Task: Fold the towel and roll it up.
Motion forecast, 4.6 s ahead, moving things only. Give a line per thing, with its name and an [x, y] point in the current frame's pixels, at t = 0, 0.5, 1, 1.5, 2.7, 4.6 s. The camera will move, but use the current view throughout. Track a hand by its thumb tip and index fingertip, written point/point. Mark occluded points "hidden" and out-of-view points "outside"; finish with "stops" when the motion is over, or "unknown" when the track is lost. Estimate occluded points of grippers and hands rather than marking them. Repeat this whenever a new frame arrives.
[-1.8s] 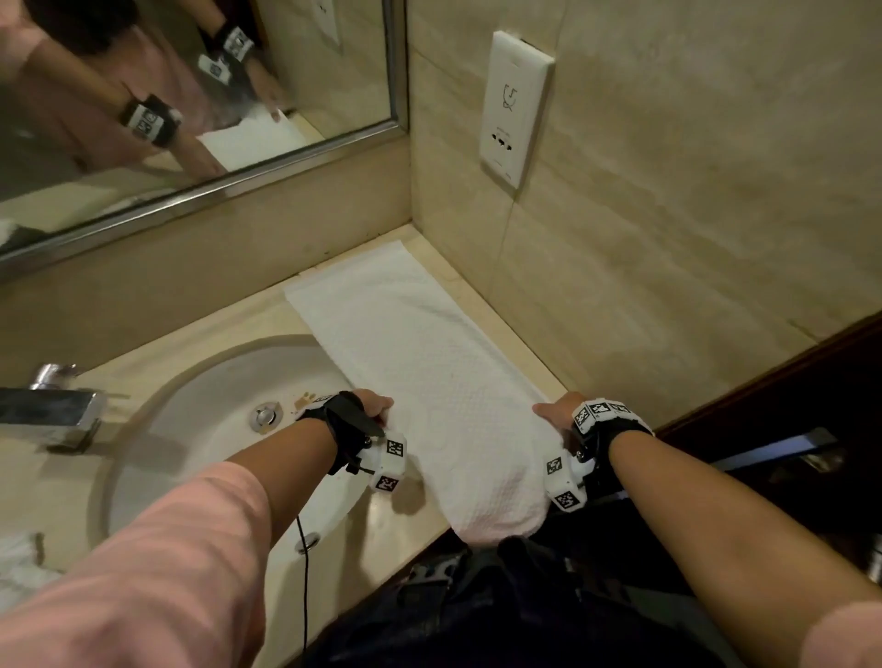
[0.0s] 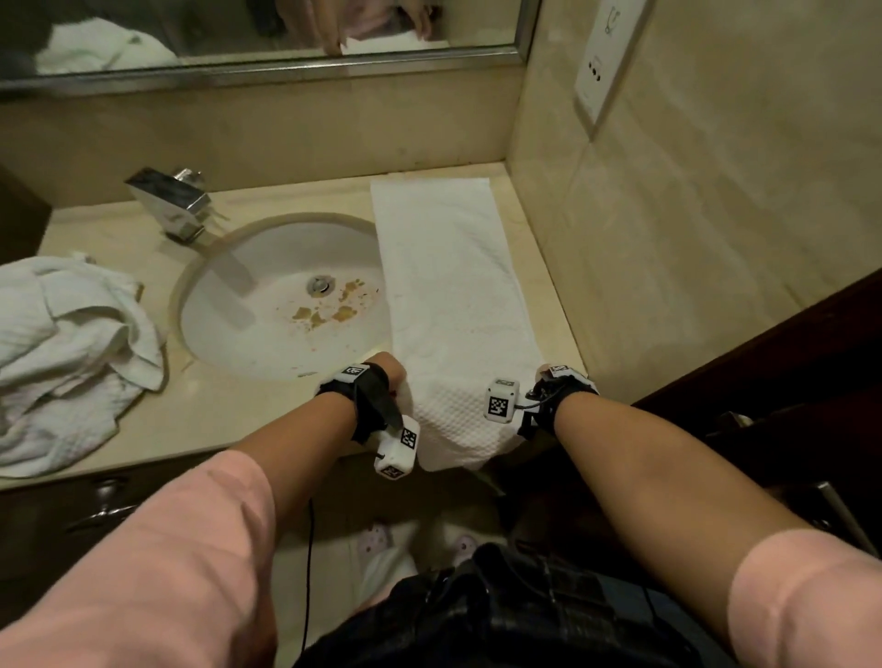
white towel folded lengthwise: [452, 314] [453, 316] [452, 320] [445, 312] [450, 315] [446, 292]
left hand: [400, 377]/[401, 388] [408, 386]/[392, 384] [410, 384]/[391, 383] [410, 385]/[390, 383] [406, 399]/[402, 405] [377, 202]/[377, 210]
right hand: [522, 392]/[541, 394] [528, 414]/[524, 417] [551, 414]/[546, 410] [540, 384]/[541, 391] [544, 379]/[549, 375] [488, 225]/[495, 234]

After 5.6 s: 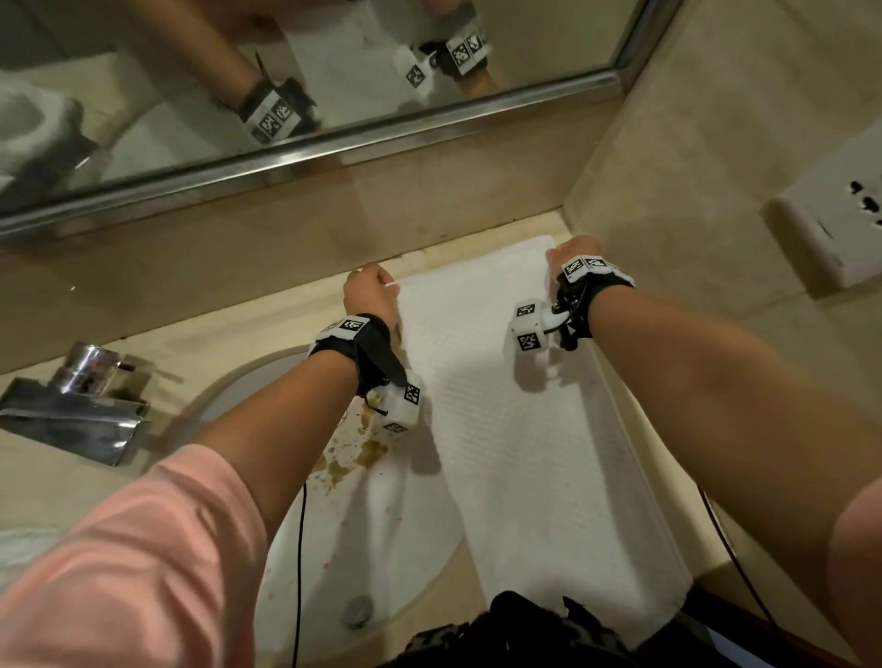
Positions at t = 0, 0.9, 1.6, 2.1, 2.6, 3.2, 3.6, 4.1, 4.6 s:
white towel folded lengthwise: [524, 441] [525, 456] [563, 523] [567, 529] [560, 524] [556, 521] [550, 508] [551, 510] [549, 523]
left hand: [388, 285]/[389, 284] [388, 346]/[400, 343] [461, 600]/[476, 635] outside outside outside outside outside outside/[532, 645]
right hand: [548, 247]/[552, 243] [591, 346]/[578, 341] [681, 593]/[670, 564] [671, 609]/[670, 590] [688, 594]/[697, 600] [671, 599]/[677, 574] [657, 619]/[662, 599] [668, 637]/[678, 634] [698, 632]/[709, 615]

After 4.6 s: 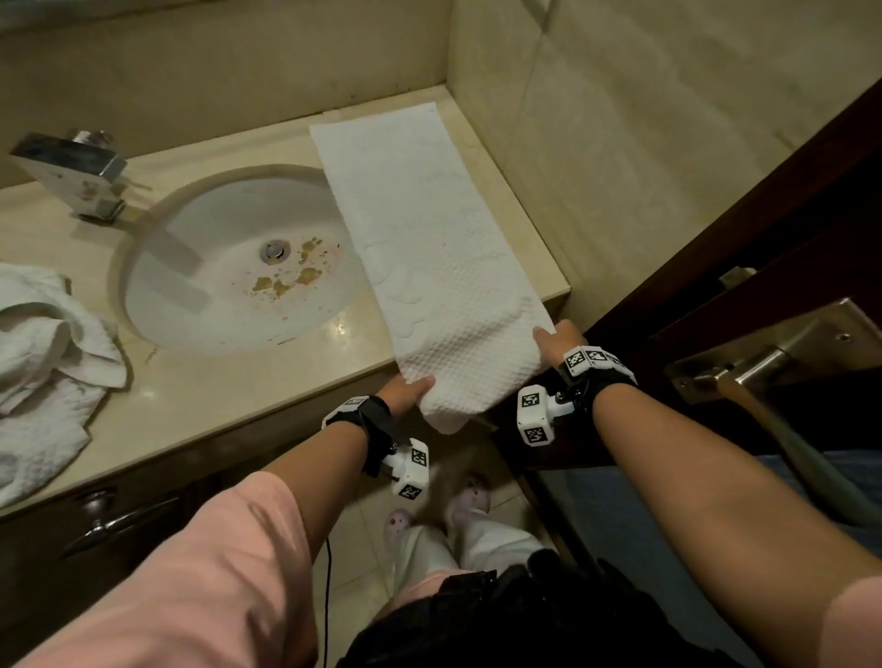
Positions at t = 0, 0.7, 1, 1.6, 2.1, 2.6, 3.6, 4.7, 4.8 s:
white towel folded lengthwise: [427, 262] [432, 280] [431, 287] [444, 308] [450, 305] [466, 330] [476, 356] [473, 363] [473, 364]
left hand: [433, 381]/[428, 373] [407, 360]/[426, 378] [411, 354]/[446, 385] [434, 408]/[445, 421] [412, 398]/[416, 398] [465, 459]/[467, 461] [472, 526]/[453, 494] [431, 548]/[432, 506] [421, 544]/[425, 508]
right hand: [539, 330]/[556, 335] [527, 343]/[537, 356] [528, 337]/[536, 347] [529, 362]/[540, 357] [521, 383]/[523, 385] [551, 415]/[555, 419] [565, 452]/[564, 463] [582, 483]/[580, 482] [585, 487]/[584, 488]

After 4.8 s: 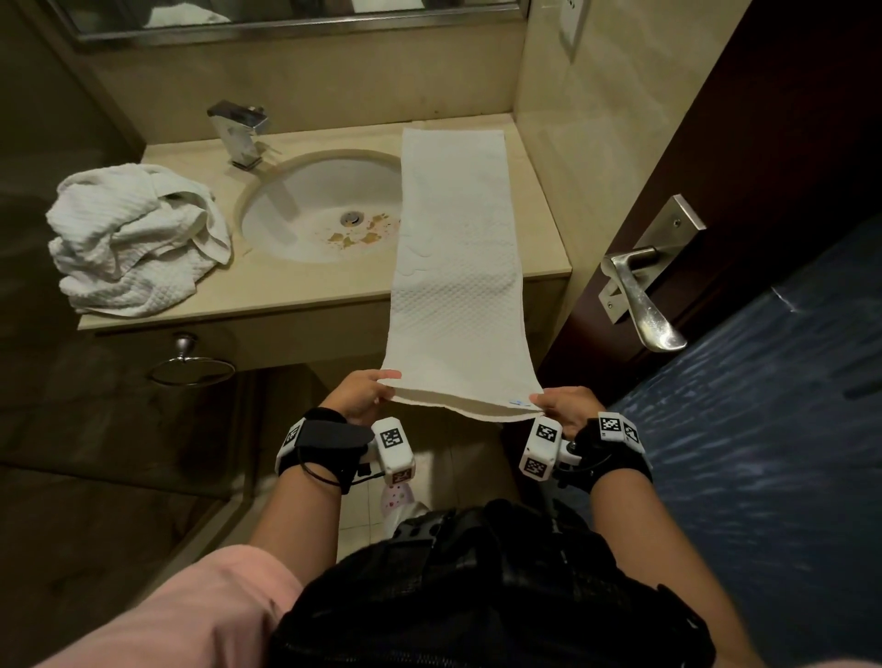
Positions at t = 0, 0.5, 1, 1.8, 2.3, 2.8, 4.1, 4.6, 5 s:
white towel folded lengthwise: [458, 275] [458, 275] [456, 280] [457, 275] [457, 267] [457, 259] stops
left hand: [387, 399]/[399, 383] [379, 409]/[396, 396] [378, 415]/[398, 406] [388, 391]/[401, 386] [385, 378]/[390, 368] [385, 358]/[381, 363] [397, 361]/[397, 347] [396, 355]/[382, 357] [396, 358]/[380, 358]
right hand: [532, 402]/[531, 403] [532, 407]/[530, 410] [539, 419]/[533, 400] [517, 396]/[512, 405] [530, 403]/[517, 386] [524, 368]/[520, 375] [520, 349]/[513, 359] [522, 356]/[517, 363] [518, 368]/[518, 376]

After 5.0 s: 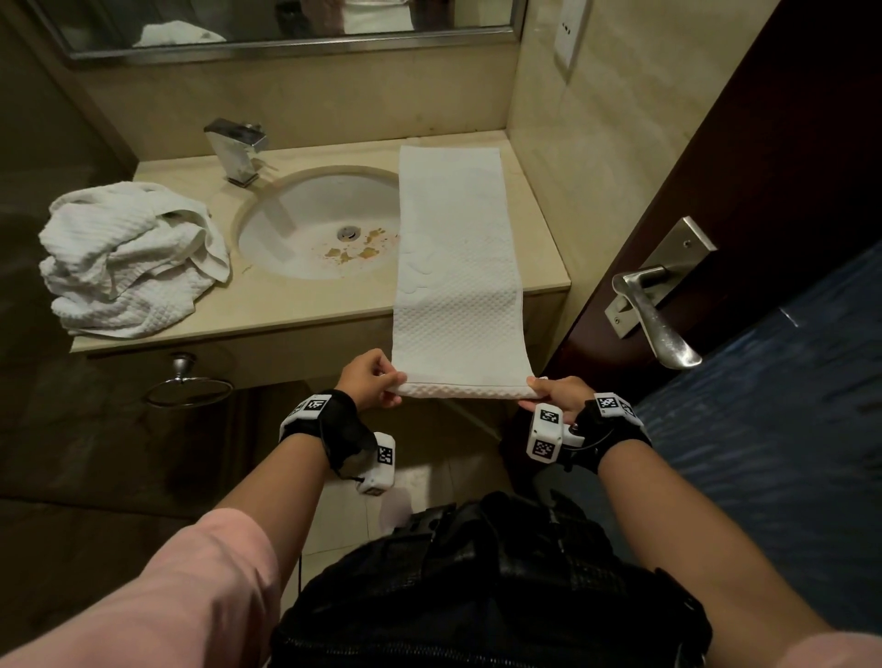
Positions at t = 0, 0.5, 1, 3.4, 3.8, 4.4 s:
left hand: [405, 376]/[389, 376] [404, 374]/[382, 368] [402, 385]/[378, 373] [453, 375]/[458, 376] [441, 396]/[456, 385] [450, 388]/[453, 380]
right hand: [525, 382]/[525, 391] [528, 385]/[527, 391] [526, 386]/[526, 390] [535, 396]/[538, 408] unknown

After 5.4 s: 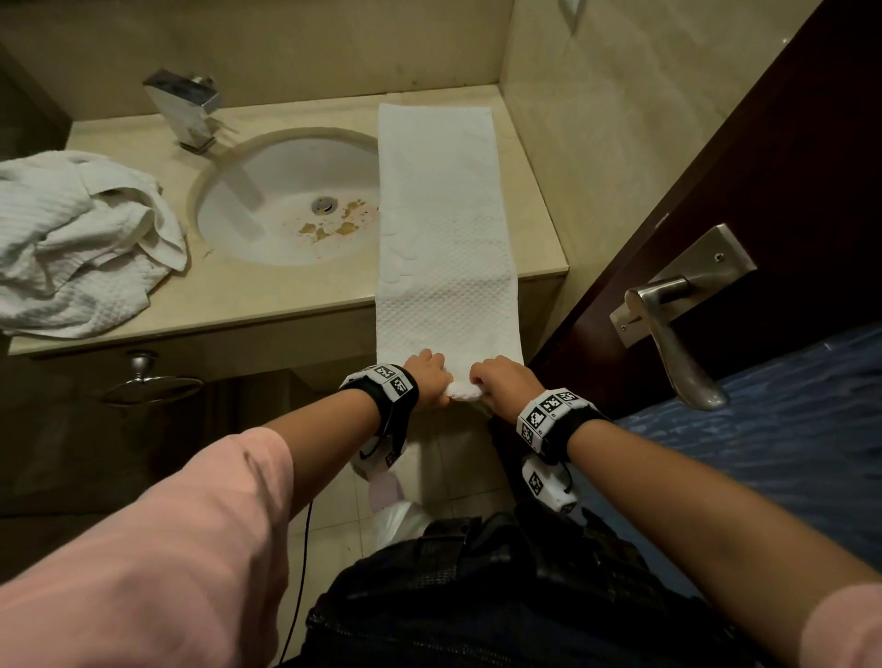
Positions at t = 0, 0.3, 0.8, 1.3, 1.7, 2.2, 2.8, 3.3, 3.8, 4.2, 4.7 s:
white towel folded lengthwise: [445, 253] [445, 252] [443, 249] [442, 245] [441, 241] [439, 239] [437, 238] [436, 238] [434, 237] [432, 234] [431, 230]
left hand: [446, 395]/[440, 379] [449, 383]/[442, 362] [451, 393]/[451, 356] [443, 378]/[445, 367] [442, 360]/[444, 346] [440, 358]/[437, 351] [442, 366]/[441, 342] [442, 357]/[442, 329] [441, 357]/[436, 323] [444, 361]/[431, 335] [457, 359]/[446, 318]
right hand: [477, 387]/[475, 378] [488, 379]/[483, 376] [488, 365]/[483, 357] [474, 372]/[480, 352] [472, 373]/[477, 347] [474, 356]/[477, 340] [480, 349]/[483, 349] [471, 370]/[474, 328] [466, 348]/[470, 319] [479, 342]/[473, 320] [471, 342]/[474, 335]

